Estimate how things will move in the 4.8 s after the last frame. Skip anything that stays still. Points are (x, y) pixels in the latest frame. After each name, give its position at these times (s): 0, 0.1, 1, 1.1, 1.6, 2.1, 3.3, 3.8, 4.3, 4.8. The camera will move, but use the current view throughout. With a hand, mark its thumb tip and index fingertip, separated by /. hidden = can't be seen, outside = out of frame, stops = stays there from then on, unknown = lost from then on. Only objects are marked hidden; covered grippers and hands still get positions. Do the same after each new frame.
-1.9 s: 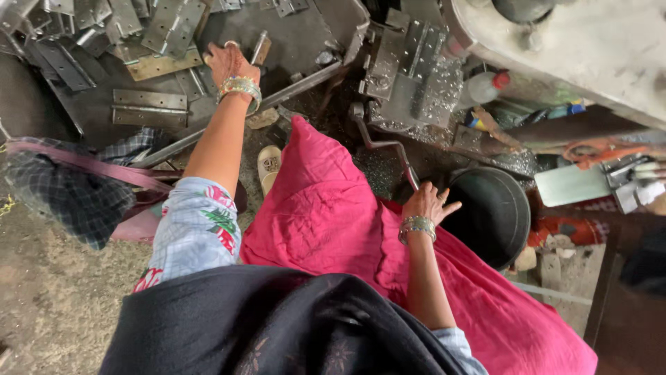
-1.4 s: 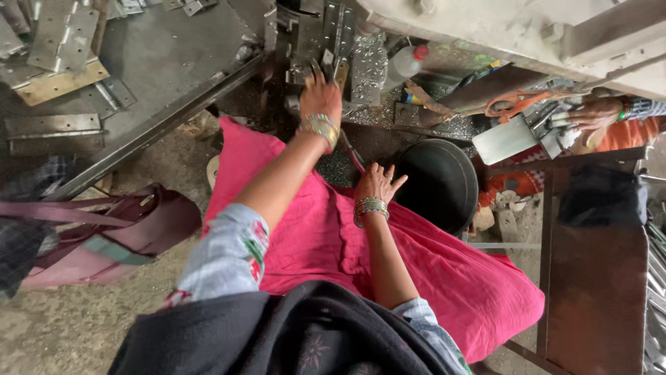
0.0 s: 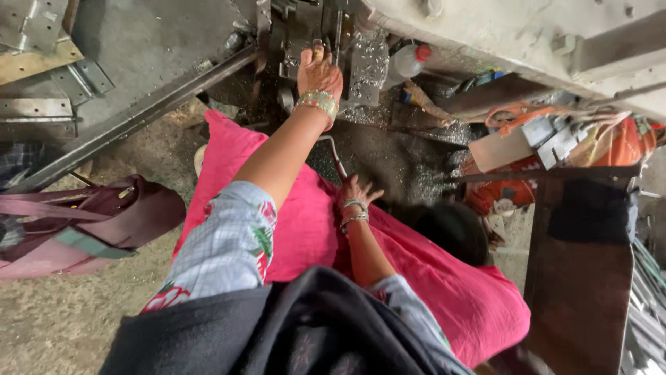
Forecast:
bent metal lever handle: (334, 152) (337, 151) (329, 160) (332, 149) (339, 149) (343, 143) (335, 151) (336, 144) (336, 149) (338, 136)
small steel hinge: (325, 50) (325, 50) (325, 50) (325, 52) (326, 61) (326, 71) (324, 52) (325, 44) hidden hidden
large steel hinge: (31, 23) (31, 23) (31, 23) (31, 23) (31, 23) (31, 23) (31, 23) (31, 23) (10, 42) outside
left hand: (331, 72)/(326, 78) (328, 72)/(324, 79) (321, 75)/(319, 64) (316, 90)/(315, 77) (342, 63)/(340, 54) (322, 102)/(314, 104) (333, 85)/(323, 86) (325, 73)/(319, 68) (328, 79)/(329, 50) (22, 27)/(4, 19)
right hand: (345, 183)/(354, 172) (344, 192)/(355, 177) (347, 203)/(350, 191) (357, 182)/(360, 174) (359, 172)/(363, 168) (364, 166)/(365, 166) (349, 190)/(357, 184) (360, 184)/(363, 177) (351, 192)/(358, 178) (361, 141)/(373, 132)

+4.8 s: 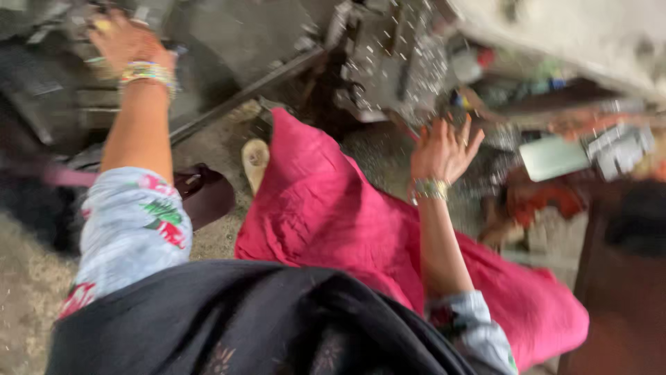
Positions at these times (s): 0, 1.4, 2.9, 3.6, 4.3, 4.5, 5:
bent metal lever handle: (402, 123) (391, 145) (393, 136) (385, 144) (400, 140) (393, 129) (383, 140)
large steel hinge: (117, 44) (183, 39) stops
small steel hinge: hidden (389, 48) hidden (381, 32) (391, 53) (394, 59) (392, 44)
left hand: (138, 18)/(125, 12) (393, 82)/(388, 74) (391, 37)/(390, 30) (379, 49)/(375, 32) (410, 64)/(405, 65) (384, 80)/(380, 82) (389, 82)/(386, 73)
right hand: (425, 128)/(438, 120) (402, 166)/(413, 154) (403, 174)/(415, 159) (398, 185)/(411, 171) (415, 161)/(421, 157) (416, 159)/(422, 155) (397, 173)/(407, 165)

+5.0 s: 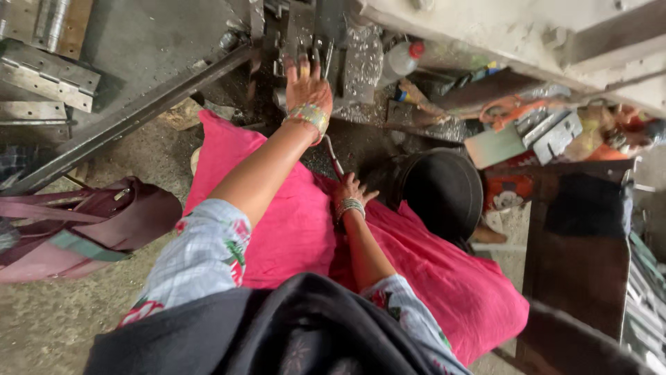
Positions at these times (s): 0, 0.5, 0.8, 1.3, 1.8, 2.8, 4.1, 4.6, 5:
bent metal lever handle: (330, 149) (326, 154) (327, 141) (327, 145) (328, 143) (324, 141) (336, 129) (334, 133) (344, 137)
large steel hinge: (50, 76) (50, 76) (50, 76) (50, 76) (50, 76) (50, 76) (50, 76) (88, 89) (187, 78)
small steel hinge: (323, 58) (317, 50) (320, 43) (304, 61) (286, 80) (255, 57) (261, 36) hidden hidden
left hand: (324, 96)/(320, 86) (323, 97)/(314, 95) (319, 69)/(313, 74) (320, 66)/(317, 55) (292, 114)/(292, 83) (268, 105)/(259, 71) (283, 84)/(251, 52) (125, 101)/(84, 89) unknown
right hand: (344, 183)/(354, 173) (338, 183)/(347, 176) (339, 179)/(351, 171) (342, 185)/(354, 172) (367, 180)/(374, 176) (395, 202)/(393, 198) (364, 141)/(366, 139) (375, 143)/(376, 134) (381, 143)/(381, 135)

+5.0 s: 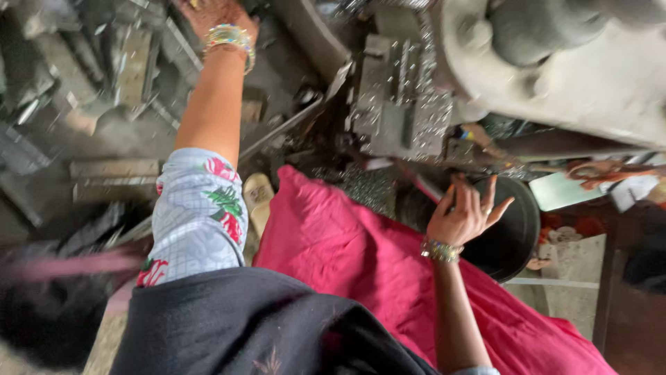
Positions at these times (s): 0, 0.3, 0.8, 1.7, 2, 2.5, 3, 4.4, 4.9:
long steel hinge: (114, 180) (114, 180) (114, 180) (114, 180) (114, 182) (114, 185) (181, 154) stops
small steel hinge: hidden hidden hidden hidden hidden hidden (141, 136) (388, 133) (394, 110)
right hand: (455, 184)/(454, 176) (454, 186)/(454, 174) (448, 190)/(449, 185) (447, 194)/(447, 185) (447, 193)/(445, 187) (448, 195)/(448, 189) (443, 189)/(445, 185) (435, 191)/(446, 186) (424, 207)/(434, 202)

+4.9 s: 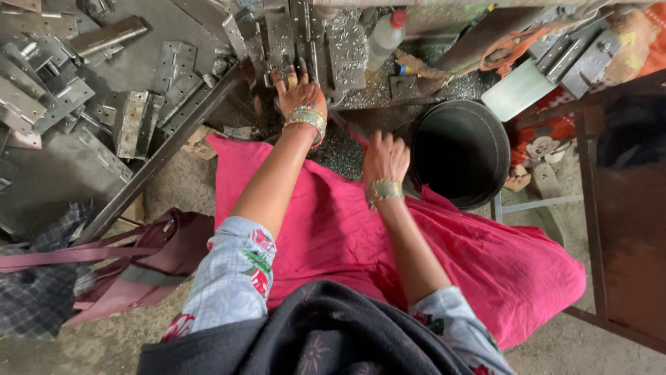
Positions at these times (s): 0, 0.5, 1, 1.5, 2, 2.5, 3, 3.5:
small steel hinge: (310, 63) (310, 59) (309, 49) (303, 51) (310, 57) (275, 73) (223, 71) outside
left hand: (315, 90)/(310, 86) (315, 89)/(309, 86) (313, 86)/(308, 78) (313, 80)/(307, 79) (320, 92)/(314, 78) (289, 82)/(252, 77) (254, 90)/(221, 76) outside
right hand: (367, 153)/(376, 145) (370, 170)/(375, 164) (366, 169)/(369, 164) (367, 160)/(370, 157) (364, 165)/(376, 153) (375, 153)/(393, 135) (328, 189)/(313, 156) (333, 206)/(328, 166)

